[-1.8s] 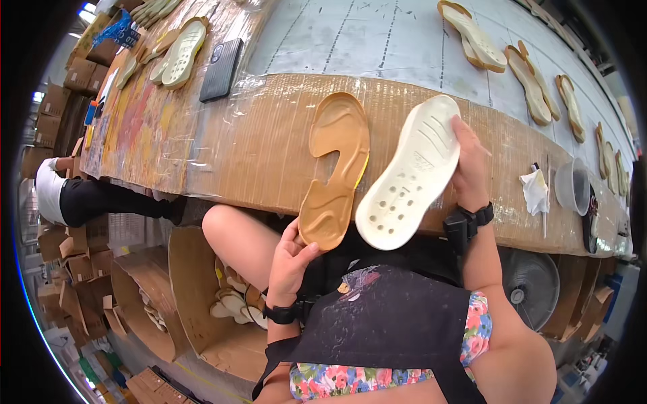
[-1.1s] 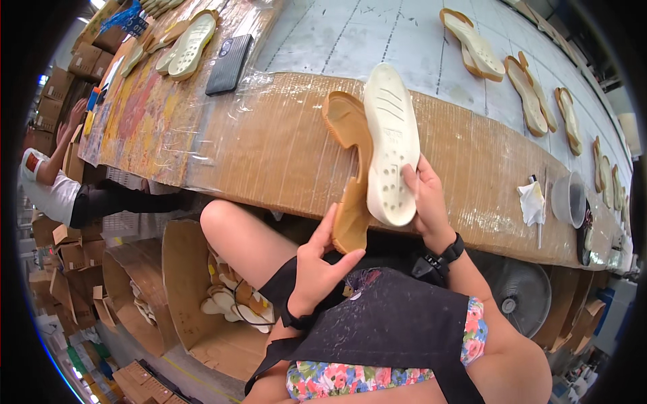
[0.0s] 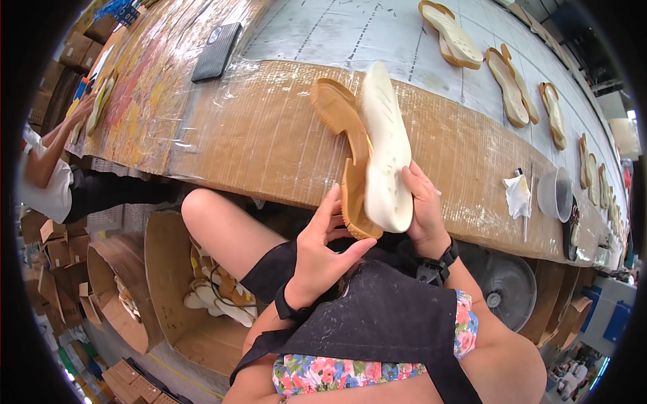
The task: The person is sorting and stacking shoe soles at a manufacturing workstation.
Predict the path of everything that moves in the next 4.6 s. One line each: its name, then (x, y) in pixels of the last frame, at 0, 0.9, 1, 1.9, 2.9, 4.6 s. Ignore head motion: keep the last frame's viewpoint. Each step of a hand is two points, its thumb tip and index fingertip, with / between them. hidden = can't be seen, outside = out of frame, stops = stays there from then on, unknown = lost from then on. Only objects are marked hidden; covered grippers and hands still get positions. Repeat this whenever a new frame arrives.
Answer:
tan rubber outsole: (352, 157) (328, 167) (331, 169) (313, 189) (377, 155) (336, 161)
white foam midsole: (387, 151) (304, 167) (306, 168) (288, 217) (274, 207) (340, 194)
thin pen with blue tip: hidden (424, 202) (420, 203) (364, 225) hidden (422, 222)
left hand: (372, 242)/(336, 184) (315, 231)/(331, 189) (317, 232)/(331, 190) (337, 251)/(321, 216) (260, 236)/(267, 183) (355, 186)/(347, 168)
right hand: (403, 169)/(390, 151) (402, 173)/(388, 157) (396, 176)/(382, 161) (341, 256)/(329, 189) (407, 216)/(394, 154) (401, 215)/(410, 179)

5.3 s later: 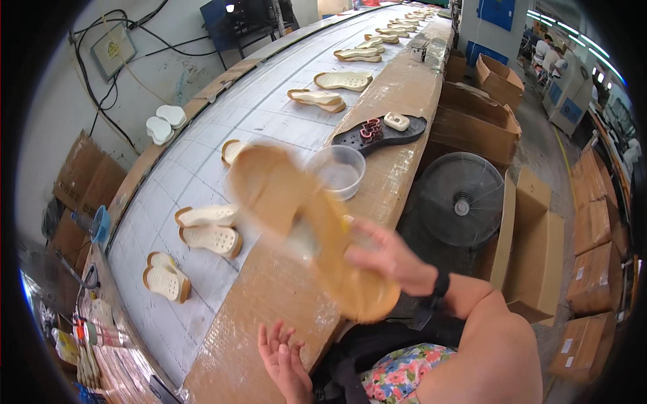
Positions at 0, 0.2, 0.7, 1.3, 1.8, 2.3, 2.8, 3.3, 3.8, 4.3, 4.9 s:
tan rubber outsole: (313, 232) (392, 123) (397, 90) stops
white foam midsole: (299, 242) (372, 107) (393, 99) hidden hidden hidden hidden hidden hidden hidden hidden
pair of white and tan soles: (166, 278) (166, 278) (166, 278) (166, 278) (161, 286) (157, 294) (172, 338) (212, 385) outside outside (231, 403)
thin pen with blue tip: hidden hidden hidden hidden hidden hidden hidden (256, 350) (243, 389) (266, 392) (225, 328)
left hand: (279, 347)/(262, 327) (298, 349)/(280, 333) (289, 352)/(285, 346) (281, 380)/(280, 379) (277, 387)/(276, 380) (277, 389)/(275, 379) (264, 398)/(255, 386) (240, 396)/(220, 393) outside/(211, 390) outside/(230, 401) outside/(237, 400)
right hand: (350, 256)/(338, 227) (400, 135)/(396, 126) (414, 90)/(413, 98) (178, 272)/(177, 268) (170, 272)/(172, 271) (162, 302)/(166, 291) (191, 329)/(189, 334) (241, 366)/(239, 366) outside/(203, 374) outside/(232, 394) (205, 331)/(193, 312)

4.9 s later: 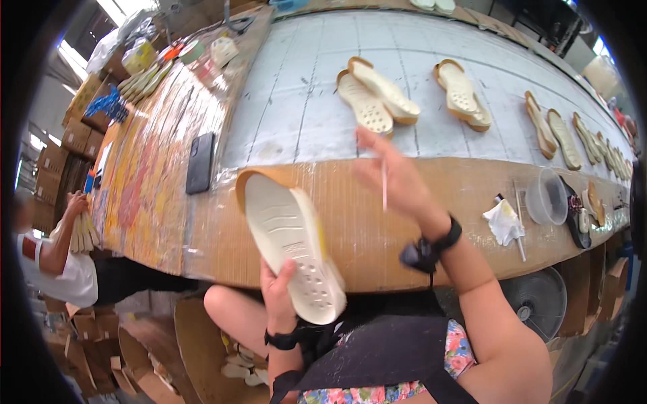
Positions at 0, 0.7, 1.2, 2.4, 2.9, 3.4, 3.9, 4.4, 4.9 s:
pair of white and tan soles: (290, 245) (318, 279) stops
pair of white and tan soles: (376, 97) (355, 99) (302, 154) (273, 297) (281, 248) (289, 226) (335, 292) stops
white and tan sole: (457, 90) (457, 90) (457, 90) (457, 90) (457, 90) (432, 79) (410, 85) (367, 104) (227, 211)
white and tan sole: (474, 111) (474, 111) (474, 111) (474, 111) (474, 111) (474, 111) (416, 107) (332, 121) (171, 316)
thin pen with blue tip: (384, 184) hidden hidden (368, 284) (395, 185) hidden hidden hidden (341, 248)
left hand: (293, 264)/(283, 242) (268, 255)/(251, 242) (290, 270)/(263, 232) (274, 301)/(293, 268) (261, 258)/(274, 245) (261, 247)/(268, 233) (231, 270)/(224, 250) (263, 300)/(242, 259) (211, 223)/(227, 189)
right hand: (365, 163)/(368, 136) (357, 113)/(363, 108) (367, 189)/(336, 170) (328, 297)/(307, 243) (373, 160)/(368, 136) (449, 97)/(448, 93) (405, 102)/(411, 102) (392, 144)/(367, 137) (275, 257)/(272, 153)

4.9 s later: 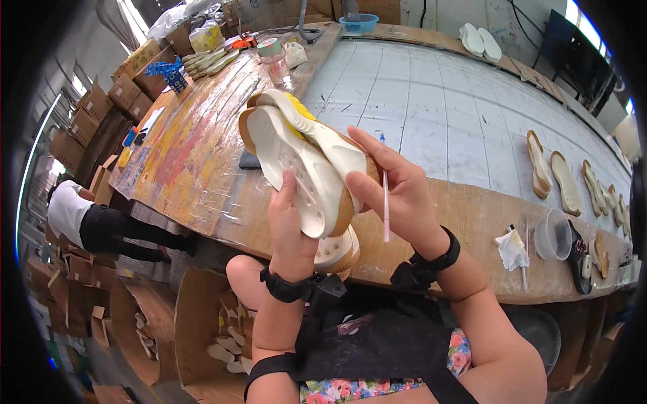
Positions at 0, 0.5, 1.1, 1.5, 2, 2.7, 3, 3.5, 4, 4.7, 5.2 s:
white and tan sole: (329, 146) (308, 167) (313, 182) (317, 194) (333, 194) (333, 197) (339, 194) (369, 191) (415, 225) (414, 227) (594, 228)
white and tan sole: (295, 174) (272, 190) (284, 203) (291, 210) (299, 215) (302, 213) (311, 212) (293, 211) (322, 213) (316, 216) (319, 203)
thin pen with blue tip: (385, 190) (368, 236) (383, 242) (408, 183) (429, 173) (429, 180) (433, 188) (427, 185) (465, 207) (446, 250) hidden
left hand: (291, 169)/(303, 152) (299, 207)/(303, 180) (296, 241)/(300, 214) (280, 236)/(302, 213) (289, 237)/(303, 217) (303, 236)/(313, 213) (308, 233)/(320, 210) (289, 217)/(305, 182) (309, 225)/(298, 189) (296, 228)/(294, 193) (298, 219)/(305, 205)
right hand: (347, 182)/(355, 129) (319, 275)/(354, 166) (347, 239)/(337, 201) (361, 171)/(349, 155) (376, 171)/(365, 160) (379, 176)/(364, 162) (392, 177)/(375, 163) (403, 173)/(402, 148) (454, 191)/(445, 196) (425, 264)/(432, 249) (599, 273)/(598, 262)

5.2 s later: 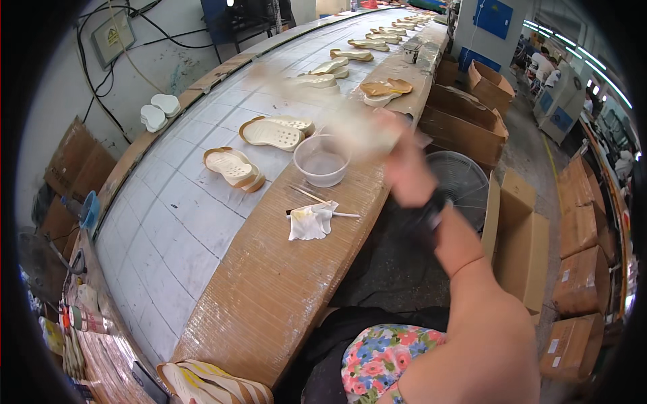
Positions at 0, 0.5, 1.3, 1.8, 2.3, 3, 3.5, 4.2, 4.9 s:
pair of white and tan soles: (235, 169) (235, 169) (224, 179) (186, 227) (161, 355) (184, 340) (213, 322) (219, 320) outside
thin pen with blue tip: hidden hidden hidden hidden hidden (266, 312) (247, 292) (252, 292) hidden
left hand: outside/(198, 402) outside outside outside (196, 344)/(173, 340) (193, 343)/(188, 313) (239, 335)/(244, 312) (243, 332)/(247, 316) outside
right hand: (385, 122)/(373, 118) (249, 166)/(242, 175) (237, 179)/(244, 170) (212, 217)/(207, 223) (209, 315)/(189, 295) (273, 341)/(227, 307) (227, 307)/(207, 288) (240, 309)/(213, 289) (227, 359)/(218, 353)

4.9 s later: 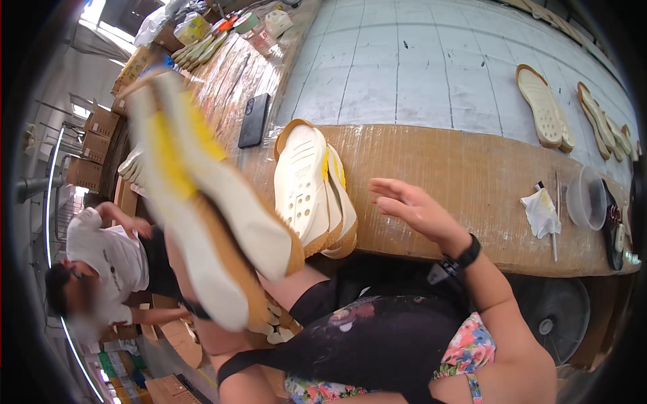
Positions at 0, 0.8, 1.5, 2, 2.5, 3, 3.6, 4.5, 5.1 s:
pair of white and tan soles: (342, 202) (323, 202) (398, 187) (398, 185) (400, 181) (274, 152) (201, 116) stops
pair of white and tan soles: (325, 194) (295, 213) (362, 198) (362, 198) (369, 191) (251, 140) (183, 110) stops
white and tan sole: (301, 187) (261, 223) (313, 203) (304, 200) (295, 198) (180, 149) (140, 132) hidden hidden
pair of white and tan soles: (207, 197) (236, 230) (264, 204) (262, 203) (250, 208) (163, 141) (129, 159) hidden hidden
left hand: (210, 197)/(228, 182) (243, 236)/(254, 227) (312, 208)/(325, 200) (312, 203)/(326, 194) (300, 207)/(316, 192) (192, 199)/(201, 175) (231, 184)/(234, 175) (251, 171)/(256, 159) (263, 174)/(261, 162)
right hand: (382, 198)/(374, 181) (315, 199)/(314, 192) (384, 203)/(388, 167) (378, 210)/(382, 166) (379, 200)/(377, 174) (249, 128)/(243, 132) (208, 174)/(207, 178) (240, 391)/(238, 380) (266, 329)/(261, 322)

